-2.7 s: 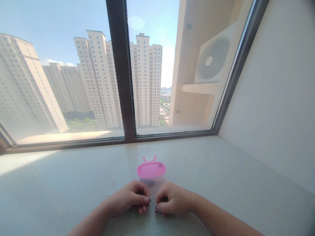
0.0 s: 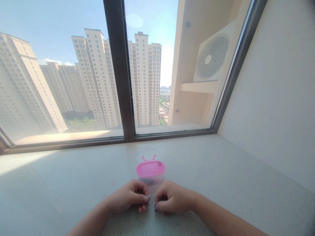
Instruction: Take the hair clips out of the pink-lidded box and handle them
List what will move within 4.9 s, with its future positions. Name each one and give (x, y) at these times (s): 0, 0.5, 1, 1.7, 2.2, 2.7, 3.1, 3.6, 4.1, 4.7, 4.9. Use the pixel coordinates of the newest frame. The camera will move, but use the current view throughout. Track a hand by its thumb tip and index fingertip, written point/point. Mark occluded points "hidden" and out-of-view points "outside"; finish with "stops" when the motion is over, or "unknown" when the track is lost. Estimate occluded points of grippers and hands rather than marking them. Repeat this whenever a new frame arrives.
right hand: (159, 208)/(157, 214) (159, 209)/(156, 214) (159, 209)/(157, 214) (158, 209)/(156, 214) (158, 207)/(156, 213) (161, 207)/(155, 212) (159, 208)/(159, 213) (158, 207)/(162, 211) (157, 205)/(159, 212) (156, 204)/(157, 212) (157, 201)/(159, 211)

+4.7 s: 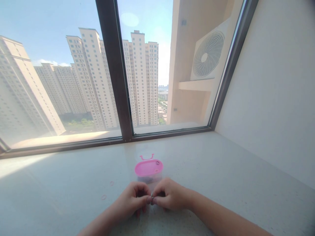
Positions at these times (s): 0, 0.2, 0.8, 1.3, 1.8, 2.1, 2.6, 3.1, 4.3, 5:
small greenish hair tie: (151, 198) (151, 197) (151, 198) (151, 200) (151, 199) (139, 168) (140, 168) (139, 170) stops
left hand: (155, 199)/(150, 199) (154, 199)/(150, 199) (154, 202)/(149, 202) (153, 203)/(150, 202) (153, 203)/(149, 203) (139, 170)/(137, 173) (139, 169)/(139, 172) (139, 171)/(138, 173) (139, 170)/(139, 173) (100, 198)/(107, 186)
right hand: (155, 203)/(156, 210) (156, 200)/(159, 209) (156, 202)/(151, 204) (156, 202)/(153, 203) (155, 200)/(154, 202) (154, 200)/(154, 202) (154, 198)/(154, 201) (154, 198)/(155, 202) (155, 199)/(154, 202) (156, 200)/(156, 203)

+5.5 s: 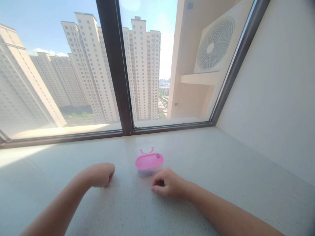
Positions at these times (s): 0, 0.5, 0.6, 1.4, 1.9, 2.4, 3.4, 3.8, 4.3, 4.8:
small pink hair tie: (114, 171) (115, 169) (115, 169) (124, 187) (151, 186) (151, 186) (149, 190) (151, 189) (151, 187) (149, 182)
left hand: (103, 185)/(105, 185) (111, 173)/(112, 173) (111, 172)/(114, 171) (119, 186)/(120, 188) (150, 188)/(150, 188) (152, 189)/(150, 187) (149, 193)/(152, 191) (154, 191)/(152, 192) (153, 190)/(151, 190) (150, 185)/(148, 185)

